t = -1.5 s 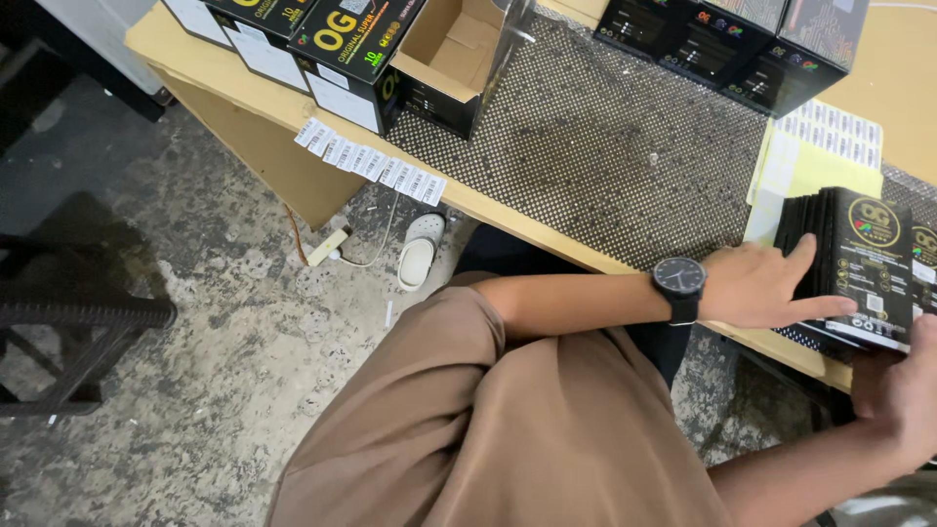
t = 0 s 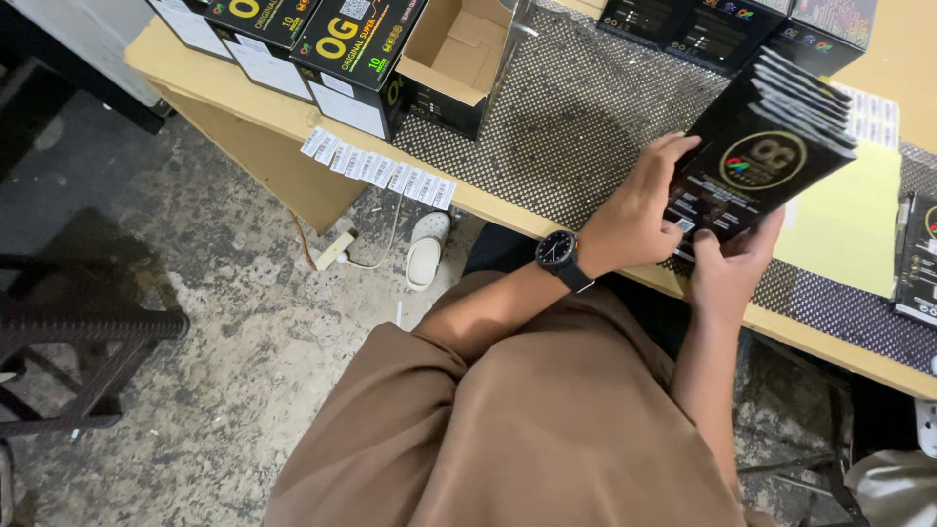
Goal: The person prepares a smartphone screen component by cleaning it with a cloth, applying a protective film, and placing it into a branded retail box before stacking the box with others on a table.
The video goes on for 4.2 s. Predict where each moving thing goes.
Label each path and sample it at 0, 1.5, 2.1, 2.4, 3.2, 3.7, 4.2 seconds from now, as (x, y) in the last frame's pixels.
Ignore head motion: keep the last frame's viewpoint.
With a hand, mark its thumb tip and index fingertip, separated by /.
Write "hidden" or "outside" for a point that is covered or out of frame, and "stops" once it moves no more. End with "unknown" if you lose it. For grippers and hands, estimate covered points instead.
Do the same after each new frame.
stack of black screen protector packets: (754, 158) (742, 185) (735, 181) (736, 181) (729, 174) (717, 188) (804, 219)
black OG retail box: (461, 62) (461, 62) (461, 62) (461, 62) (461, 62) (462, 34) (585, 70)
left hand: (663, 213)/(696, 144) (659, 226)/(681, 131) (658, 226)/(678, 133) (670, 222)/(679, 134) (647, 217)/(661, 129) (428, 110)/(426, 76) (696, 109)/(741, 85)
right hand: (708, 233)/(764, 175) (741, 269)/(818, 221) (775, 279)/(890, 227) (821, 259)/(897, 185) (675, 223)/(720, 170) (660, 246)/(704, 193) (731, 264)/(785, 217)

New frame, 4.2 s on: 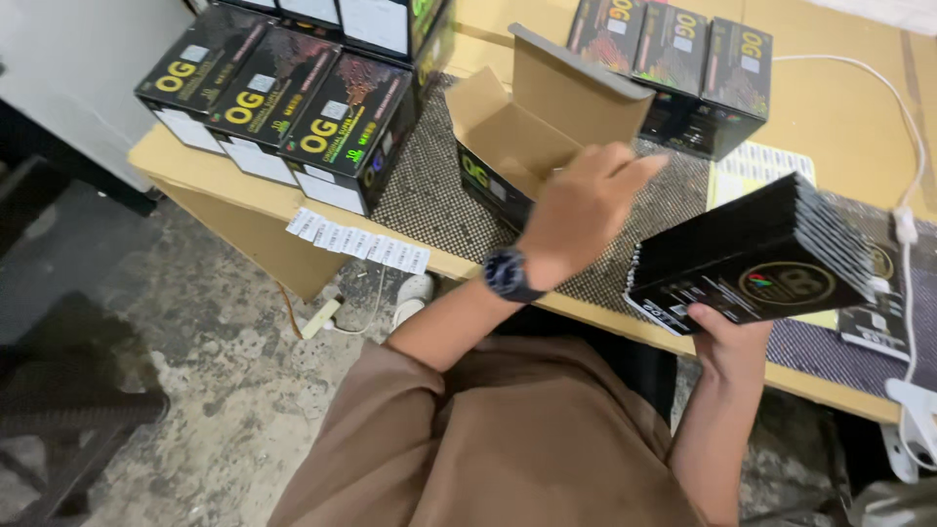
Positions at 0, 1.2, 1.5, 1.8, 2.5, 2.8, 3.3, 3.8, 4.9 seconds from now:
stack of black screen protector packets: (747, 261) (725, 191) (719, 210) (742, 232) (743, 259) (662, 234) (618, 222) (621, 227) hidden
black OG retail box: (539, 146) (627, 195) (644, 197) (686, 193) (717, 212) (660, 220) (628, 231) (634, 236) (635, 236)
left hand: (632, 176)/(664, 156) (561, 172)/(578, 128) (615, 184)/(615, 136) (697, 212)/(692, 165) (735, 231)/(729, 198) (692, 200)/(640, 147) (558, 191)/(541, 239) (597, 245)/(593, 184) (590, 239)/(565, 183)
right hand: (690, 305)/(731, 260) (654, 244)/(735, 186) (666, 268)/(736, 191) (688, 295)/(719, 226) (694, 310)/(734, 220) (613, 274)/(676, 199) (611, 281)/(644, 191) (601, 282)/(627, 207) (673, 302)/(689, 250)

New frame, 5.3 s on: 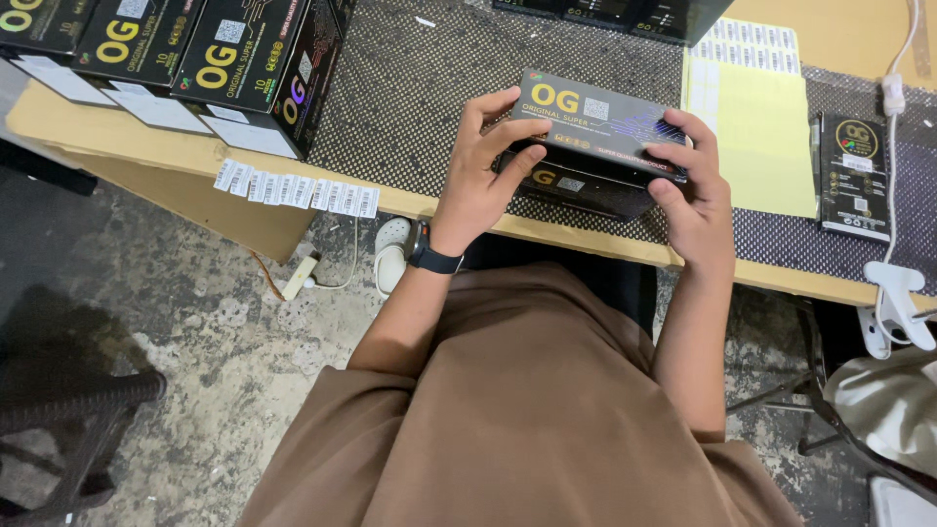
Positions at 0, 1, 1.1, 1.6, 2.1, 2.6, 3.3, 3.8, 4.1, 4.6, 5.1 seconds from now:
black OG retail box: (600, 143) (596, 139) (600, 137) (585, 136) outside outside outside outside outside outside outside
left hand: (539, 149)/(546, 127) (530, 151)/(541, 136) (538, 164)/(541, 134) (514, 171)/(457, 121) outside outside outside outside outside outside outside
right hand: (656, 179)/(650, 151) (654, 175)/(642, 147) (651, 179)/(648, 135) (612, 197)/(651, 145) (502, 64)/outside (465, 35)/outside (484, 14)/outside (467, 30)/outside (467, 42)/outside (432, 42)/(419, 12) (410, 16)/outside

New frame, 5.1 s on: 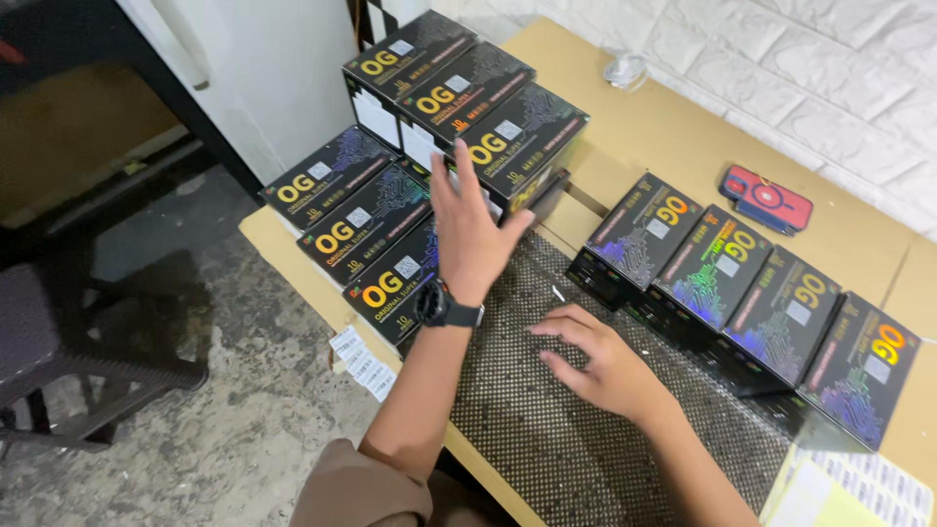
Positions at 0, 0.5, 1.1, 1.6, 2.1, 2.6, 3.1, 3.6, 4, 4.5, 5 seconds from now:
black OG retail box: (520, 146) (544, 231) (668, 492) (686, 513) (682, 513) (655, 511) (657, 517) (659, 520) (660, 523) (662, 526) (665, 505)
left hand: (529, 211)/(455, 139) (532, 295)/(486, 222) outside/(617, 430) outside/(595, 402) (563, 510)/(567, 436) outside outside outside outside outside outside/(709, 448)
right hand: (537, 356)/(529, 330) (591, 341)/(626, 270) outside/(749, 495) outside outside outside outside/(672, 495) outside/(685, 525) outside outside/(688, 513) unknown

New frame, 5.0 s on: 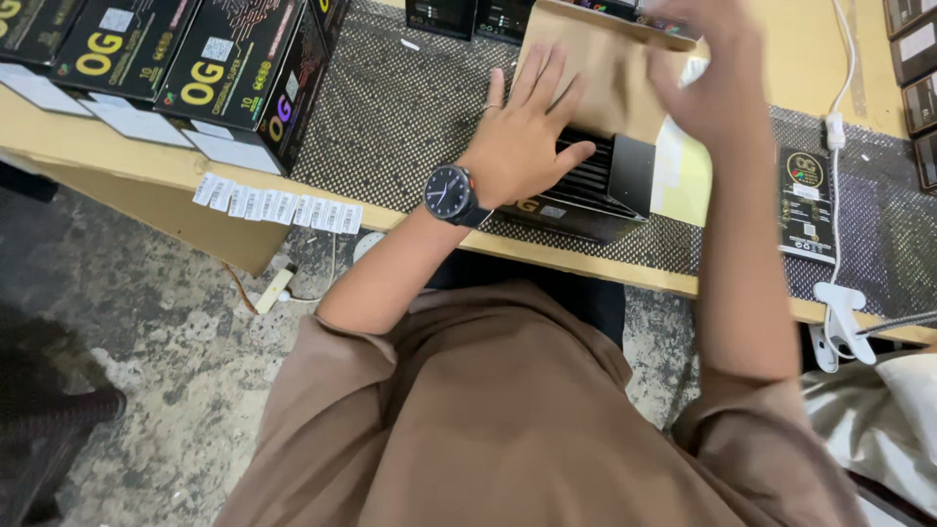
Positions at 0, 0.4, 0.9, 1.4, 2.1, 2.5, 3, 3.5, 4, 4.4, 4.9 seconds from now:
stack of black screen protector packets: (586, 168) (586, 168) (586, 168) (586, 168) (586, 168) (586, 168) (586, 168) (586, 168) (572, 171) (569, 171) (558, 163)
left hand: (594, 145)/(581, 77) (540, 113)/(545, 104) (461, 135)/(473, 108) (563, 226)/(575, 181) (550, 232)/(573, 196) (548, 235)/(573, 196) (551, 239)/(574, 195) (551, 245)/(578, 204) (568, 264)/(576, 237) (575, 253)/(558, 247) (573, 255)/(549, 260)

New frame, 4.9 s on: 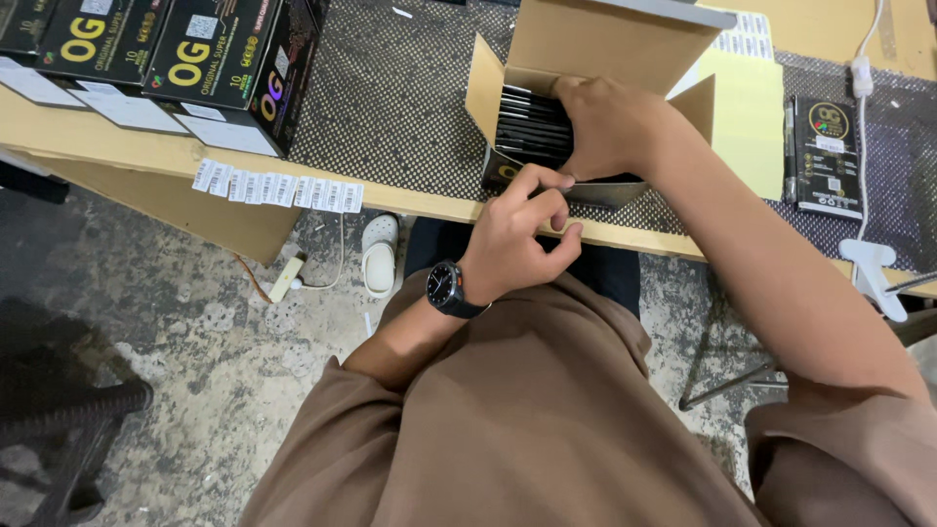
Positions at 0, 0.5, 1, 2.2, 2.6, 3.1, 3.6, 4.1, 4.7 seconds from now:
black OG retail box: (574, 139) (586, 130) (603, 44) (469, 66) (405, 49) (374, 56) (359, 63) (335, 57) (337, 60)
stack of black screen protector packets: (556, 129) (577, 107) hidden (555, 95) (496, 79) (467, 80) (456, 81) (433, 77) (440, 74)
left hand: (576, 225)/(551, 231) (530, 204)/(533, 198) (550, 91)/(532, 12) (384, 62)/(400, 44) (372, 77)/(373, 62) (342, 76)/(346, 70) (336, 73)/(325, 86) (301, 73)/(299, 37) (348, 78)/(303, 69)
right hand: (561, 178)/(567, 115) (583, 144)/(585, 115) (610, 32)/(585, 13) (563, 71)/(545, 80) (499, 52)/(491, 64) (472, 54)/(463, 69) (460, 52)/(447, 70) (434, 48)/(436, 76) (458, 74)/(498, 70)

